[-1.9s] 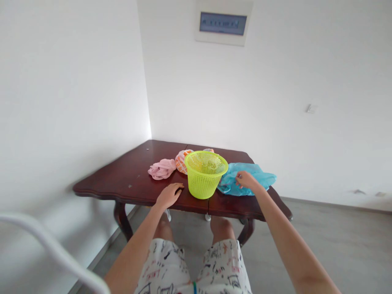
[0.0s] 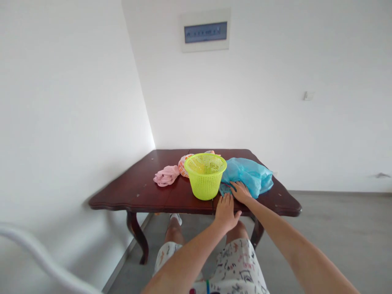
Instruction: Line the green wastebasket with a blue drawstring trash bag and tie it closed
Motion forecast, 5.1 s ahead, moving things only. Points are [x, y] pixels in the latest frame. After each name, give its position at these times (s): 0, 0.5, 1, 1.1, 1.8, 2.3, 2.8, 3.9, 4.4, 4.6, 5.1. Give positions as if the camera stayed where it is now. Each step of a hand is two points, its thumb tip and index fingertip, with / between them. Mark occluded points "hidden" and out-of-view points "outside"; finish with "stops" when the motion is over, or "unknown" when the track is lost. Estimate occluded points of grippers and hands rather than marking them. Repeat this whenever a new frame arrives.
blue drawstring trash bag: [227, 190] [235, 200] [244, 201] [244, 201] [246, 215] stops
left hand: [241, 213]/[234, 192] [230, 212]/[232, 205] [222, 199]/[225, 205] [223, 199]/[225, 208] [228, 215]/[220, 222] [227, 203]/[226, 202] [226, 201]/[225, 204] [224, 201]/[224, 204] [224, 201]/[224, 205] [225, 200]/[224, 205] [221, 196]/[223, 197]
right hand: [232, 187]/[230, 182] [234, 187]/[233, 181] [233, 187]/[234, 180] [233, 187]/[234, 180] [234, 186]/[236, 180] [234, 189]/[234, 182] [242, 187]/[242, 178] [237, 189]/[238, 181] stops

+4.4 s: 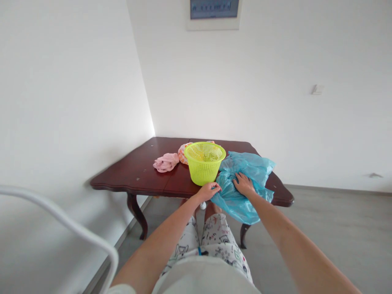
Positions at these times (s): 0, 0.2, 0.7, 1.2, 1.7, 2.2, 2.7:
blue drawstring trash bag: [239, 202] [240, 202] [239, 202] [239, 202] [241, 204] [239, 204] [226, 200]
left hand: [221, 189]/[221, 192] [222, 188]/[221, 192] [219, 184]/[220, 186] [220, 190]/[217, 182] [223, 199]/[223, 200] [217, 205]/[218, 204] [215, 196]/[214, 194]
right hand: [234, 180]/[236, 174] [235, 180]/[236, 174] [235, 180]/[236, 174] [235, 180]/[236, 174] [235, 179]/[236, 174] [223, 186]/[227, 190] [226, 195]/[223, 199]

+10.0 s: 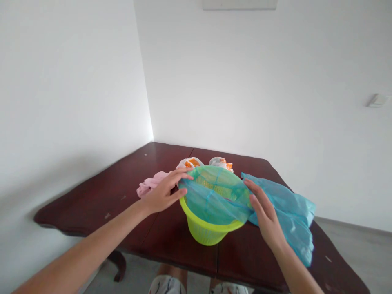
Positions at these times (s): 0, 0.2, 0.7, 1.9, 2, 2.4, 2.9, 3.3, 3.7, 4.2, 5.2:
crumpled white and orange plastic bag: [189, 166] [189, 166] [189, 166] [189, 166] [189, 166] [181, 154] [167, 132] [210, 172] [214, 199] stops
left hand: [188, 186]/[193, 179] [175, 200]/[177, 199] [179, 219]/[183, 218] unknown
right hand: [249, 195]/[243, 185] [250, 228]/[247, 217] [246, 233]/[243, 225] [232, 249]/[238, 231] [233, 249]/[238, 232] [235, 244]/[238, 232] [234, 246]/[232, 239] [233, 248]/[232, 241] [233, 248]/[231, 241] [232, 248]/[231, 242] [241, 220]/[236, 219]

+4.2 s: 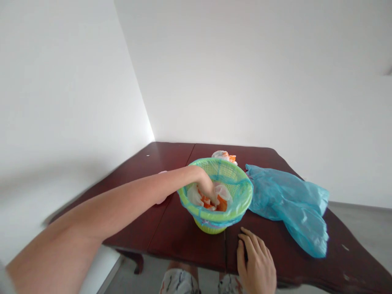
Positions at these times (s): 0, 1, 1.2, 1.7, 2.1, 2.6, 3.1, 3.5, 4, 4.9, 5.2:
blue drawstring trash bag: [216, 194] [216, 192] [215, 189] [221, 192] [219, 188] [217, 175] [220, 202] [216, 214] [221, 238] [232, 220] [233, 243]
crumpled white and orange plastic bag: [214, 196] [209, 199] [209, 199] [209, 199] [209, 199] [207, 205] hidden hidden hidden hidden hidden
right hand: [240, 242]/[239, 236] [246, 215]/[241, 215] [249, 216]/[247, 220] [256, 210]/[262, 220] [258, 169]/[261, 175] [267, 153]/[265, 155] [270, 222]/[273, 218] [288, 225]/[278, 213] [377, 242]/[370, 281] [320, 235]/[311, 173] [329, 240]/[316, 173]

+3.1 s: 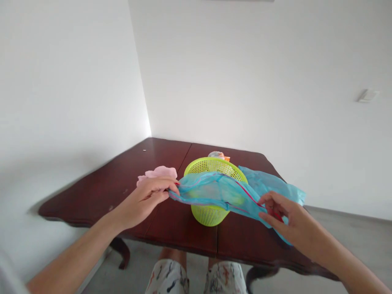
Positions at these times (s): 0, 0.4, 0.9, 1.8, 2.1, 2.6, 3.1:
blue drawstring trash bag: [219, 192] [215, 204] [224, 239] [240, 231] [247, 270] [255, 281] [236, 221]
left hand: [170, 190]/[177, 198] [173, 189]/[170, 183] [165, 193]/[165, 200] [175, 162]/[166, 176] [193, 190]/[183, 200] [181, 239]/[176, 242] [163, 200]/[163, 160]
right hand: [258, 210]/[260, 207] [272, 207]/[265, 202] [325, 210]/[321, 239] [293, 209]/[291, 170] [298, 211]/[294, 170] [305, 217]/[301, 178] [284, 204]/[295, 173]

